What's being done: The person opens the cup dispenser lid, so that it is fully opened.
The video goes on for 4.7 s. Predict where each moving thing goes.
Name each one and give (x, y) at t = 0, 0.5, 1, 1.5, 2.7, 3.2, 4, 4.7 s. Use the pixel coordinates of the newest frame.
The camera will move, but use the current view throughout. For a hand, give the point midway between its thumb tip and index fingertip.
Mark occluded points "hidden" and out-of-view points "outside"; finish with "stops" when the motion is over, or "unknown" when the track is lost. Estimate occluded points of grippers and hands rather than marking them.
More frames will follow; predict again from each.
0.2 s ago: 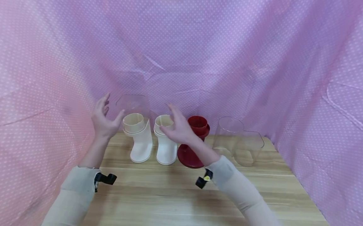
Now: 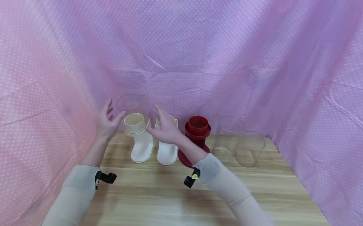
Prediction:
cream cup dispenser base: (140, 138) (140, 140) (140, 160) (183, 169) (195, 175) stops
clear plastic dispenser cover: (134, 110) (132, 111) (134, 124) (178, 134) (200, 142) stops
left hand: (113, 104) (123, 108) (127, 118) (166, 132) (190, 144) (181, 142) (182, 144) (183, 148)
right hand: (148, 115) (135, 117) (143, 123) (190, 137) (213, 151) (216, 150) (212, 148) (212, 148)

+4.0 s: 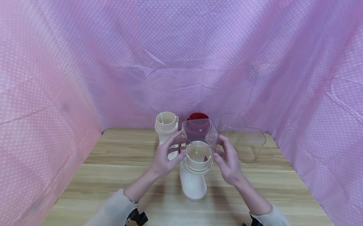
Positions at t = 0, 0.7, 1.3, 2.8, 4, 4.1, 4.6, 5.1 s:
left hand: (183, 142) (184, 145) (186, 144) (187, 147) (185, 146) (185, 146) (185, 148) (186, 150)

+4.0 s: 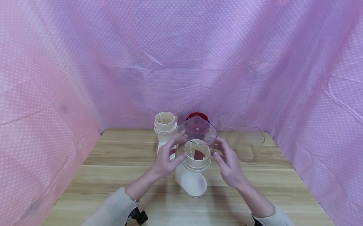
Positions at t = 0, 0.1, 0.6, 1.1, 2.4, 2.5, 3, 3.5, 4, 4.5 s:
left hand: (185, 147) (185, 147) (185, 148) (186, 151) (190, 152) (190, 153) (191, 154) stops
right hand: (211, 146) (211, 146) (209, 146) (211, 148) (217, 130) (215, 123) (184, 132) (184, 133) (186, 129) (188, 126)

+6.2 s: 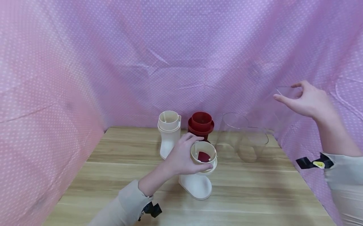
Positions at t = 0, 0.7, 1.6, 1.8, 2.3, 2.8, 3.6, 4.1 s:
cream cup dispenser base: (200, 172) (200, 174) (197, 175) (197, 175) (194, 174) (181, 170) (147, 145) (142, 138)
clear plastic dispenser cover: (285, 109) (286, 118) (280, 132) (277, 137) (273, 146) (273, 146) (273, 146) (270, 146)
left hand: (208, 154) (208, 156) (204, 156) (204, 155) (199, 154) (182, 151) (141, 128) (136, 123)
right hand: (289, 89) (293, 99) (287, 116) (284, 121) (280, 129) (278, 129) (279, 130) (275, 130)

